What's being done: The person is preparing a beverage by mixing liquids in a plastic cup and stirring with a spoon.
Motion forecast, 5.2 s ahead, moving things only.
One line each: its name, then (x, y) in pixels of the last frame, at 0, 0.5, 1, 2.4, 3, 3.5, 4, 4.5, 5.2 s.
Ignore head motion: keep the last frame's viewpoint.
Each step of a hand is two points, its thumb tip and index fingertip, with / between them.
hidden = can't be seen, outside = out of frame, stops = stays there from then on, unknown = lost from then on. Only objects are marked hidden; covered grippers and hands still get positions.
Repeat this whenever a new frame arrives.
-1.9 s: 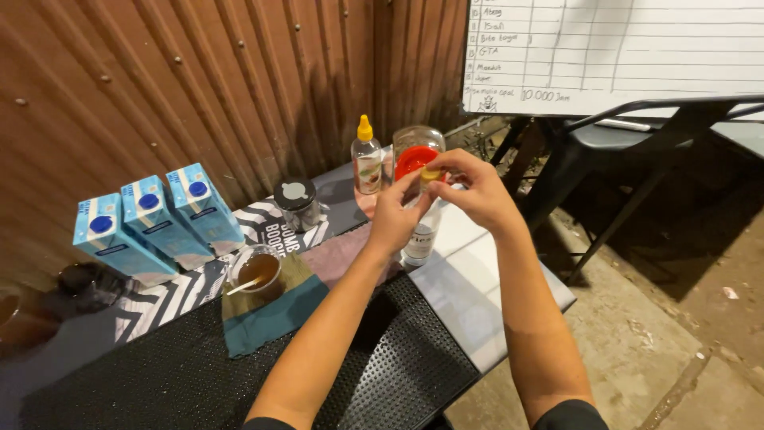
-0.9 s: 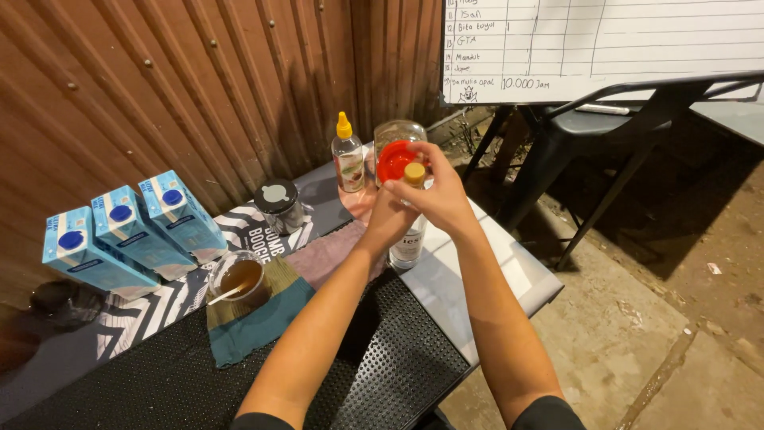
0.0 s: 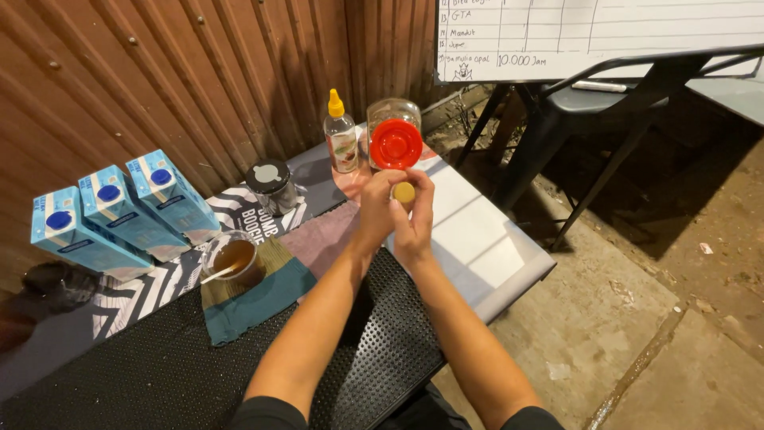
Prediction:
clear glass syrup bottle: (396, 225) (399, 231) (392, 233) (378, 230) (384, 236) (384, 240) (379, 240) (386, 236) (331, 216)
yellow bottle cap: (403, 192) (409, 205) (398, 207) (375, 214) (386, 217) (385, 220) (376, 222) (385, 212) (304, 164)
left hand: (412, 195)/(408, 178) (413, 206)/(408, 194) (403, 195)/(403, 190) (397, 215)/(394, 199) (398, 215)/(399, 199) (392, 201)/(391, 192) (392, 225)/(396, 209) (392, 201)/(390, 191) (339, 168)/(339, 171)
right hand: (390, 200)/(406, 173) (386, 205)/(393, 202) (376, 193)/(389, 191) (370, 237)/(372, 201) (365, 217)/(370, 214) (371, 201)/(377, 205) (361, 237)/(369, 226) (371, 193)/(376, 198) (328, 244)/(339, 170)

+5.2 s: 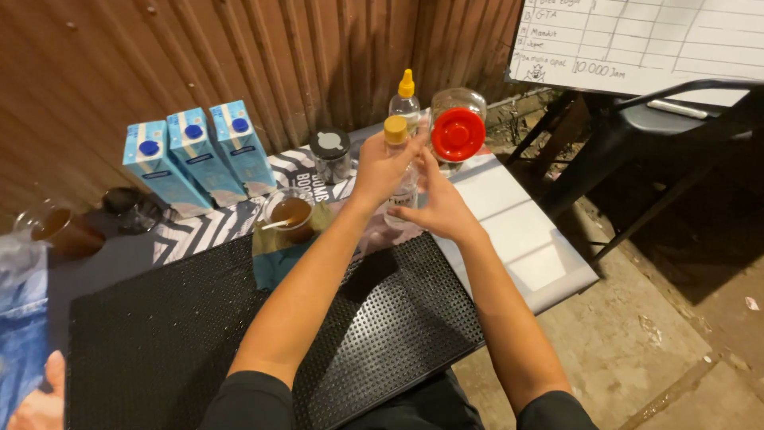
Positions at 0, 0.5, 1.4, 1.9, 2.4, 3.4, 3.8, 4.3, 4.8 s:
clear glass syrup bottle: (401, 185) (363, 151) (267, 117) (267, 121) (265, 122) (254, 140) stops
yellow bottle cap: (395, 128) (359, 83) (260, 60) (256, 71) (250, 73) (239, 81) stops
small white plastic spoon: (276, 225) (276, 225) (276, 225) (276, 225) (276, 225) hidden hidden (296, 229) (292, 209)
left hand: (420, 140)/(417, 144) (367, 178)/(345, 126) (272, 137)/(246, 95) (271, 136)/(248, 103) (266, 130)/(241, 99) (290, 234)/(263, 197) (302, 236)/(266, 203) (306, 239)/(269, 206) (308, 243)/(269, 206)
right hand: (394, 211)/(418, 143) (363, 181)/(380, 130) (279, 142)/(285, 96) (278, 144)/(283, 105) (281, 151)/(285, 104) (258, 248)/(250, 237) (267, 218)/(270, 209) (283, 232)/(281, 226) (286, 209)/(283, 202)

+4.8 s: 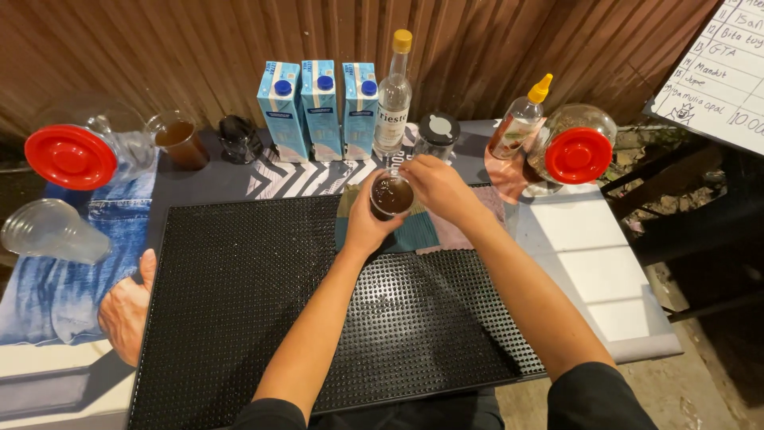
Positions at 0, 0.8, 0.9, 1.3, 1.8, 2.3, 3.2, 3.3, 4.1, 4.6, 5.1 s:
small white plastic spoon: (393, 179) (392, 176) (392, 176) (402, 195) (401, 196) (401, 197) (403, 192) (399, 196) (403, 185) (405, 191) (406, 196)
right hand: (405, 177)/(403, 170) (390, 180)/(387, 172) (400, 177)/(397, 168) (410, 200)/(409, 192) (387, 186)/(384, 178) (405, 200)/(404, 192) (414, 191)/(412, 184) (410, 198)/(408, 190) (412, 188)/(411, 181) (383, 209)/(378, 201) (413, 200)/(411, 189)

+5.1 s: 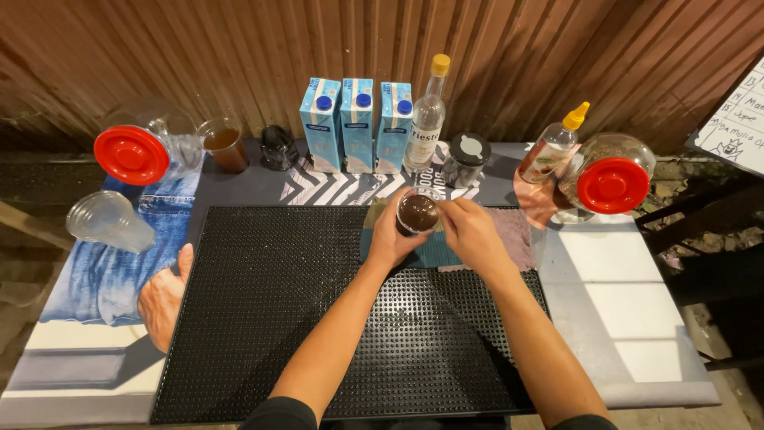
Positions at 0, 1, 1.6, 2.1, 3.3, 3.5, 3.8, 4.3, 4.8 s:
small white plastic spoon: (432, 210) (429, 206) (432, 205) (435, 204) (428, 205) (418, 204) (405, 203) (417, 191) (430, 187)
left hand: (432, 232)/(409, 186) (431, 231)/(410, 186) (428, 227)/(409, 186) (430, 230)/(409, 185) (432, 229)/(410, 185) (428, 225)/(407, 184) (431, 225)/(409, 183) (409, 205)/(396, 166) (429, 188)/(423, 173)
right hand: (440, 215)/(439, 204) (438, 213)/(436, 202) (407, 206)/(406, 197) (440, 203)/(441, 196) (425, 221)/(424, 211) (412, 218)/(415, 193) (405, 235)/(439, 177) (411, 223)/(443, 179) (411, 226)/(440, 181)

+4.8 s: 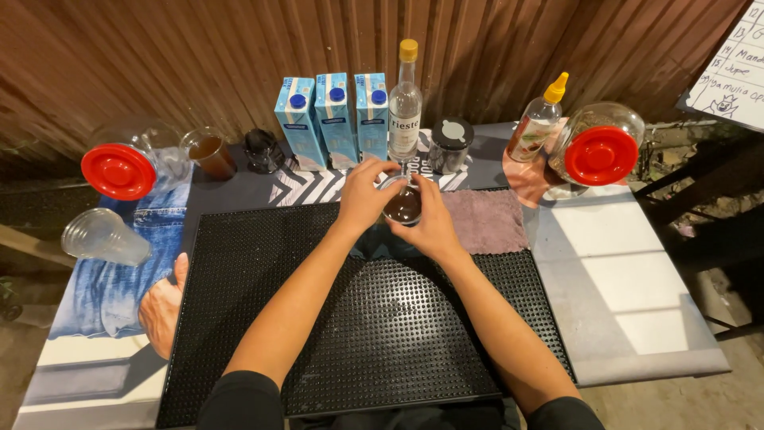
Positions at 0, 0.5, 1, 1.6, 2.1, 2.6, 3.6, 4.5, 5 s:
plastic cup of dark brown drink: (402, 204) (403, 204) (407, 209) (404, 208) (408, 212) (401, 207) (404, 208) (371, 200) (302, 203)
small white plastic spoon: (405, 180) (393, 192) (392, 196) (391, 200) (391, 199) (390, 198) hidden hidden (284, 192)
left hand: (403, 182)/(397, 167) (395, 185)/(391, 179) (425, 208)/(423, 202) (390, 201)/(385, 198) (420, 201)/(417, 198) (391, 192)/(387, 192) (407, 183)/(404, 183) (385, 206)/(382, 201) (282, 185)/(277, 185)
right hand: (390, 222)/(416, 174) (391, 223)/(417, 174) (399, 221)/(415, 176) (389, 228)/(413, 178) (394, 226)/(412, 180) (389, 228)/(414, 178) (391, 229)/(412, 180) (370, 220)/(375, 174) (299, 226)/(301, 171)

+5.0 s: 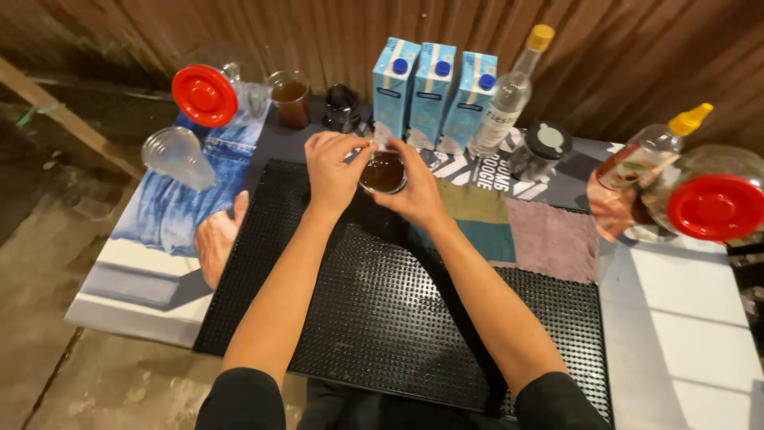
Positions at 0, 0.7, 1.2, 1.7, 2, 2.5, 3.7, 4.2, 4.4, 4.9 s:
plastic cup of dark brown drink: (383, 171) (349, 164) (343, 166) (344, 161) (348, 166) (344, 165) (343, 163) (349, 168) (346, 165) (344, 164)
small white plastic spoon: (374, 155) (344, 159) (323, 162) (330, 166) (334, 168) (340, 172) (352, 180) (341, 158) (336, 149) hidden
left hand: (374, 148)/(368, 147) (357, 152)/(354, 149) (322, 162)/(320, 162) (366, 163)/(363, 161) (345, 140)/(342, 140) (343, 181)/(339, 179) (352, 185)/(350, 182) (351, 139)/(346, 140) (334, 149)/(328, 150) (360, 185)/(357, 183)
right hand: (374, 194)/(392, 138) (336, 185)/(354, 134) (334, 188)/(352, 136) (339, 180)/(357, 137) (335, 186)/(355, 138) (336, 183)/(356, 135) (339, 182)/(356, 135) (335, 188)/(356, 139) (334, 190)/(354, 137) (340, 184)/(355, 137)

